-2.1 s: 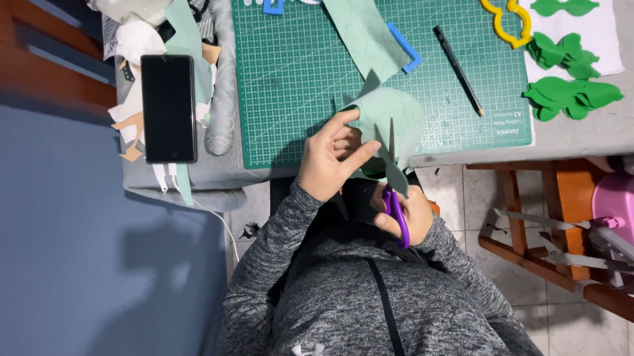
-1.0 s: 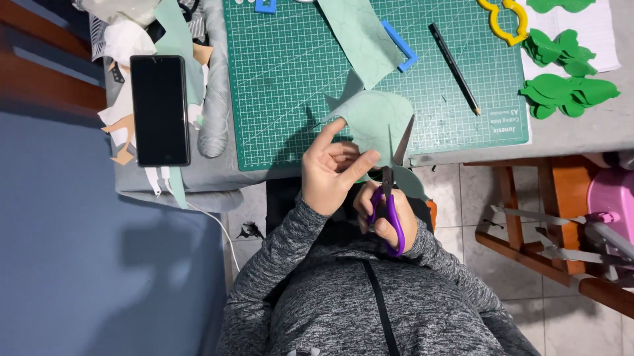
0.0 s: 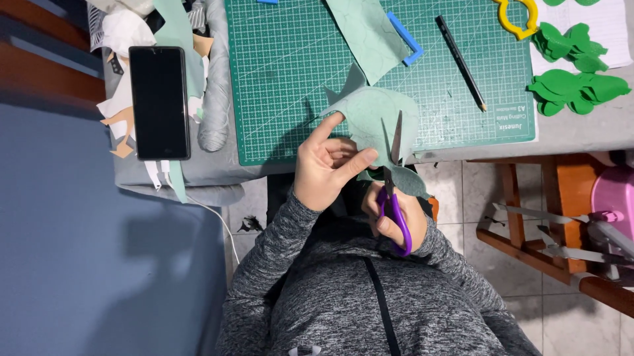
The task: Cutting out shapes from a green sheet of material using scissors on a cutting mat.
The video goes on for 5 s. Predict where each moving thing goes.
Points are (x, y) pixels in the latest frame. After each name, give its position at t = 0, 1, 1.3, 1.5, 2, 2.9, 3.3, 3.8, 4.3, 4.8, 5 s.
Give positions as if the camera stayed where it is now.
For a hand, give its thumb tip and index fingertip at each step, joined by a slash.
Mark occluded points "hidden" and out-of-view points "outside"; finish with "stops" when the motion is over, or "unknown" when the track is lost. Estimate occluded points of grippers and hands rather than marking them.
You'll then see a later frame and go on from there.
purple-handled scissors: (389, 184) (396, 186) (400, 188) (400, 189) (402, 187) (396, 185) (396, 185) (398, 185) (401, 185) (404, 188) (405, 190)
light green sheet with cut edges: (381, 123) (386, 125) (390, 128) (392, 129) (400, 130) (403, 133) (407, 140) (408, 135) (409, 135) (409, 139) (409, 140)
left hand: (371, 156)/(342, 111) (376, 160)/(346, 111) (376, 163)/(350, 111) (374, 164)/(351, 110) (375, 164)/(361, 105) (377, 155)/(377, 101) (378, 157)/(388, 105) (381, 156)/(394, 105) (381, 159)/(394, 108) (381, 163)/(398, 113) (382, 166)/(399, 116)
right hand: (378, 223)/(377, 217) (384, 223)/(381, 215) (382, 227)/(386, 222) (384, 230)/(391, 225) (390, 228)/(397, 225) (378, 226)/(393, 222) (382, 226)/(390, 221) (393, 228)/(393, 223) (391, 228)/(397, 221) (394, 231)/(409, 226) (394, 234)/(413, 228)

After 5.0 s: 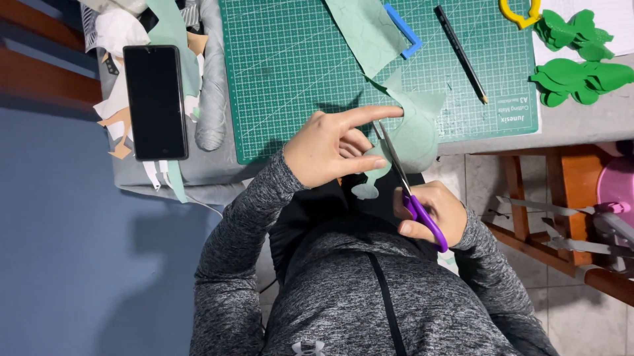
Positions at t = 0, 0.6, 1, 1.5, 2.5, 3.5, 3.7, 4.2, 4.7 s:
purple-handled scissors: (405, 186) (408, 185) (410, 183) (412, 178) (392, 161) (388, 164) (389, 164) (394, 151) (434, 165)
light green sheet with cut edges: (408, 135) (412, 138) (412, 140) (411, 136) (390, 123) (387, 126) (388, 123) (402, 115) (382, 71)
left hand: (380, 162)/(397, 110) (382, 159)/(404, 117) (380, 159)/(405, 118) (376, 145)/(395, 103) (373, 128)/(369, 112) (374, 139)/(372, 134) (375, 138)/(372, 133) (378, 111)/(374, 102) (366, 39)/(366, 29)
right hand: (394, 231)/(414, 223) (403, 232)/(414, 214) (408, 229)/(427, 214) (403, 216)/(426, 202) (375, 195)/(394, 196) (371, 196)/(384, 200) (372, 193)/(384, 200) (378, 187)/(384, 187) (437, 217)/(429, 205)

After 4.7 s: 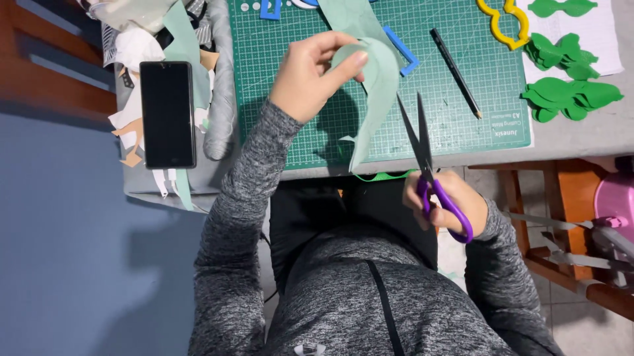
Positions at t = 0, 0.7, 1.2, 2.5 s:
purple-handled scissors: (427, 173) (435, 150) (422, 133) (403, 122)
light green sheet with cut edges: (377, 87) (408, 93) (417, 104) (383, 83)
left hand: (363, 59)/(363, 51) (404, 59)/(405, 60) (400, 89)/(399, 91) (378, 84)/(378, 85)
right hand: (430, 220)/(424, 211) (438, 189)/(434, 193) (411, 172)/(422, 178) (386, 159)/(409, 161)

